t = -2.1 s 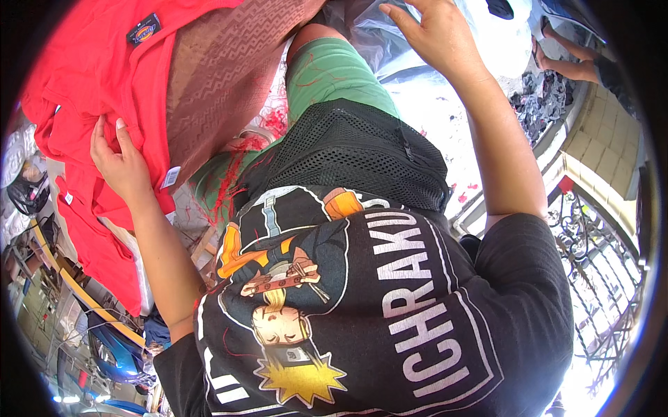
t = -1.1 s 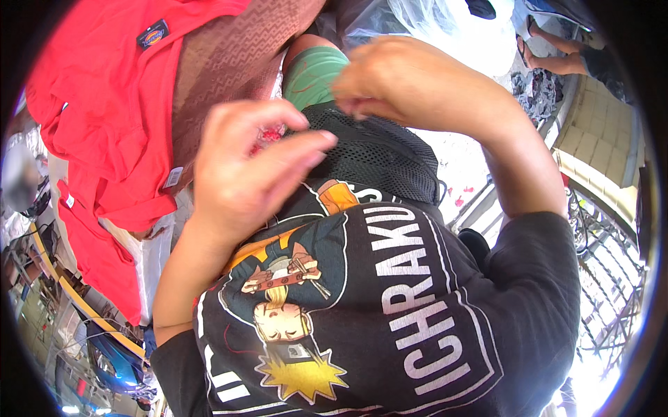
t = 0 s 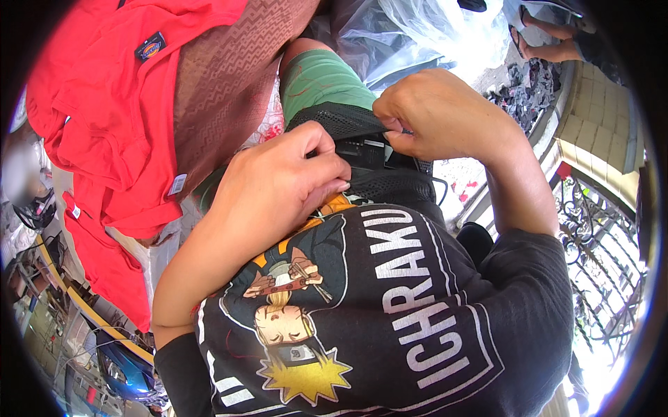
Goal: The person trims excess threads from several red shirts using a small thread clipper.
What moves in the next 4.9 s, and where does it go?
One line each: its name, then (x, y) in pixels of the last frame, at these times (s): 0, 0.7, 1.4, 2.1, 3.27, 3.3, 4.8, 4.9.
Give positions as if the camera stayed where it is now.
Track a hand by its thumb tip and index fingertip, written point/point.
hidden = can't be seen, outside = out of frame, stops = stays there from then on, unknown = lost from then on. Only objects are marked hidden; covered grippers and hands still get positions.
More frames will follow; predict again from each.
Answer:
red shirt: (110, 99) (110, 99) (110, 99) (110, 99) (148, 98) (149, 97) (139, 95) (135, 99)
left hand: (335, 187)/(338, 174) (294, 154)/(294, 127) (289, 171)/(283, 153) (268, 161)/(262, 144) (133, 147)/(117, 140) (136, 147)/(118, 141) (82, 214)/(88, 200) (72, 209)/(70, 207)
right hand: (401, 131)/(405, 123) (378, 114)/(378, 104) (331, 123)/(328, 115) (324, 43)/(312, 24) outside outside outside outside

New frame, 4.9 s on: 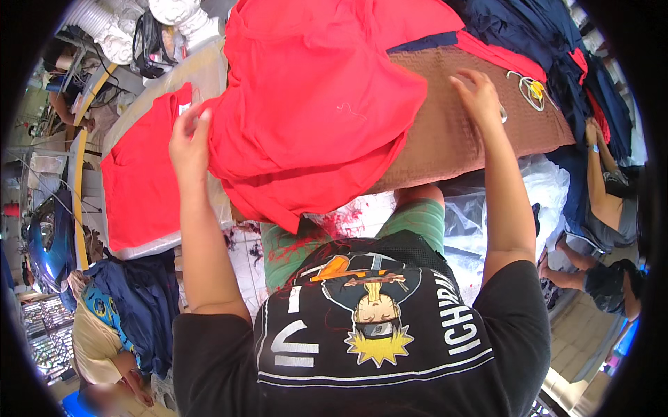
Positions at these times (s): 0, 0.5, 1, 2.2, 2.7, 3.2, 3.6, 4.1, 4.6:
red shirt: (311, 109) (303, 115) (309, 138) (129, 158) (176, 126) (84, 166) (142, 158) stops
red shirt: hidden hidden hidden (310, 26) (310, 26) (310, 26) (310, 26) (364, 13) (382, 1)
yellow-green thread clipper: (481, 89) (483, 98) (483, 98) (483, 98) (483, 98) (483, 98) (483, 98) (486, 93) (503, 80)
left hand: (205, 111)/(199, 104) (345, 117)/(339, 107) (334, 110)/(337, 122) unknown
right hand: (453, 80)/(461, 69) (382, 110)/(381, 99) (366, 103)/(366, 98) unknown

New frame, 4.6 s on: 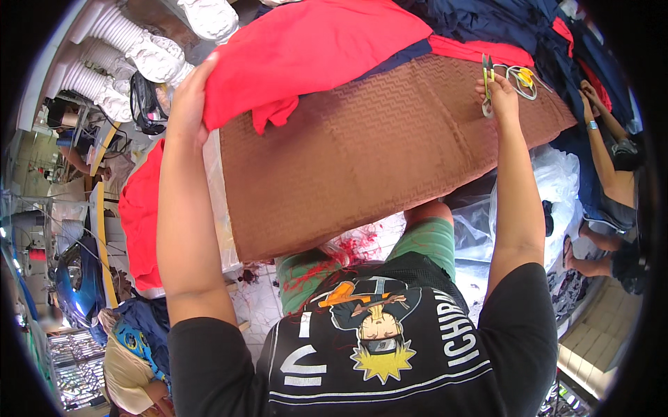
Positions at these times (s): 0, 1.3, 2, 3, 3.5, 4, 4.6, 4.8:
red shirt: (308, 52) (177, 140) (271, 226) (182, 349) (155, 315) (315, 87) (364, 121) (368, 139)
yellow-green thread clipper: (487, 79) (499, 59) (392, 106) (261, 246) (249, 316) (460, 110) (477, 128) (500, 144)
left hand: (219, 61)/(224, 56) (126, 221)/(134, 195) (250, 217)/(233, 213) (216, 192)/(239, 184) unknown
right hand: (489, 77)/(484, 73) (476, 48)/(473, 44) (378, 113)/(368, 107) (260, 259)/(253, 248) (248, 291)/(249, 256) (406, 116)/(407, 116) (454, 127)/(454, 131) (475, 149)/(475, 153)

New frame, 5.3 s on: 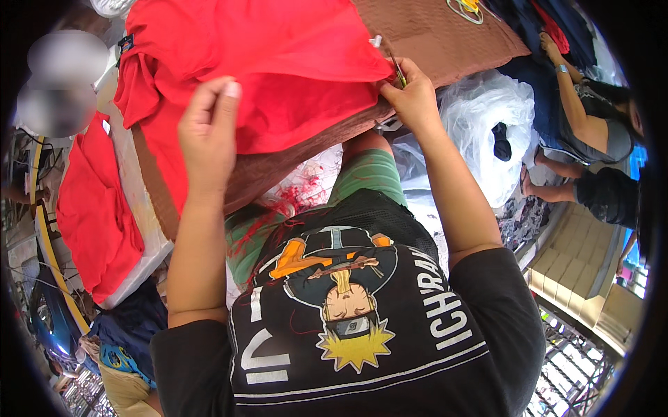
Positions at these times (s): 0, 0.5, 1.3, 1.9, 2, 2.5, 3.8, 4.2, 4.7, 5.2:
red shirt: (256, 68) (243, 95) (237, 95) (233, 98) (234, 98) (230, 97) (233, 101) (233, 100) (229, 99) (227, 99)
yellow-green thread clipper: (398, 72) (389, 90) (355, 81) (347, 101) (346, 101) (343, 103) (336, 112) (337, 103) (333, 101) (330, 105)
left hand: (229, 89)/(232, 82) (184, 125)/(184, 114) (295, 151)/(285, 132) (323, 110)/(314, 104) (317, 104)/(309, 102) (309, 94)/(304, 96) (306, 129)/(302, 124) (303, 144)/(299, 139) (308, 112)/(305, 100) (300, 100)/(294, 99)
right hand: (374, 83)/(386, 62) (357, 103)/(368, 82) (348, 88)/(346, 77) (343, 107)/(341, 100) (343, 107)/(341, 99) (341, 110)/(337, 99) (338, 119)/(335, 106) (339, 108)/(339, 97) (332, 105)/(331, 97) (329, 110)/(327, 100)

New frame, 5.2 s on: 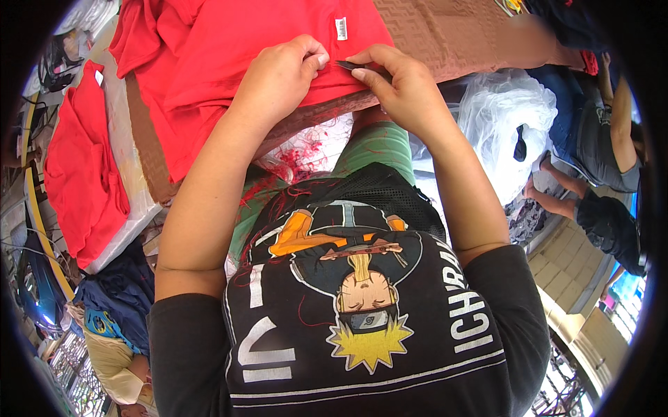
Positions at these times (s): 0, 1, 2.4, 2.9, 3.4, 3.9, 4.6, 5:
red shirt: (238, 47) outside (231, 61) (232, 51) (232, 58) stops
yellow-green thread clipper: (357, 68) (366, 84) (368, 70) (367, 71) (360, 75) (360, 80) stops
left hand: (323, 58)/(316, 56) (302, 95)/(301, 77) (342, 88)/(336, 74) (322, 81)/(320, 99) (333, 87)/(326, 73) (324, 68)/(316, 65) (325, 67)/(317, 65) (317, 60)/(315, 64)
right hand: (356, 72)/(355, 62) (371, 90)/(366, 69) (365, 76)/(360, 66) (365, 78)/(362, 71) (358, 81)/(355, 71) (359, 86)/(357, 75) stops

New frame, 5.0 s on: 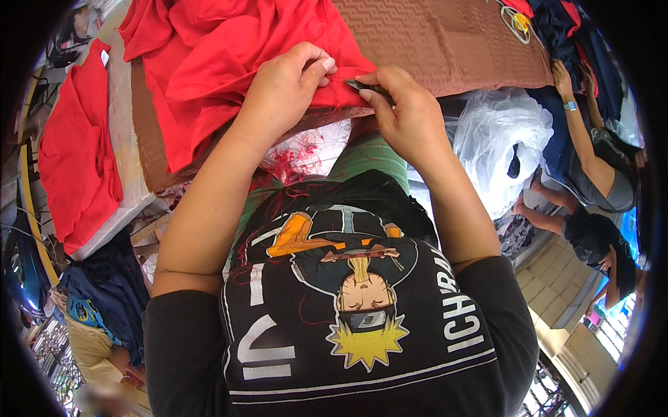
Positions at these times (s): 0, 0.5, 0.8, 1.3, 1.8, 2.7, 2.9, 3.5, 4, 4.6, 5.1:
red shirt: (242, 50) (311, 42) (244, 33) (241, 60) (243, 56) (254, 49) (252, 41) (253, 50) (252, 47) (223, 24) (276, 38)
yellow-green thread clipper: (365, 88) (383, 56) (370, 73) (385, 27) (391, 13) (431, 15) (429, 8) (436, 12) (431, 15) (368, 70) (440, 26)
left hand: (327, 62)/(324, 65) (270, 85)/(262, 123) (266, 121)/(262, 98) (306, 182)/(299, 165) (324, 112)/(326, 99) (332, 143)/(314, 137) (319, 98)/(304, 91) (324, 116)/(331, 117) (326, 137)/(330, 110) (279, 53)/(285, 25) (220, 136)/(220, 109)
right hand: (365, 92)/(365, 84) (380, 67)/(384, 54) (350, 77)/(358, 53) (361, 23)/(369, 19) (367, 5)/(374, 4) (398, 1)/(407, 2) outside outside (407, 5)/(420, 7) (355, 67)/(348, 34) (433, 19)/(433, 9)

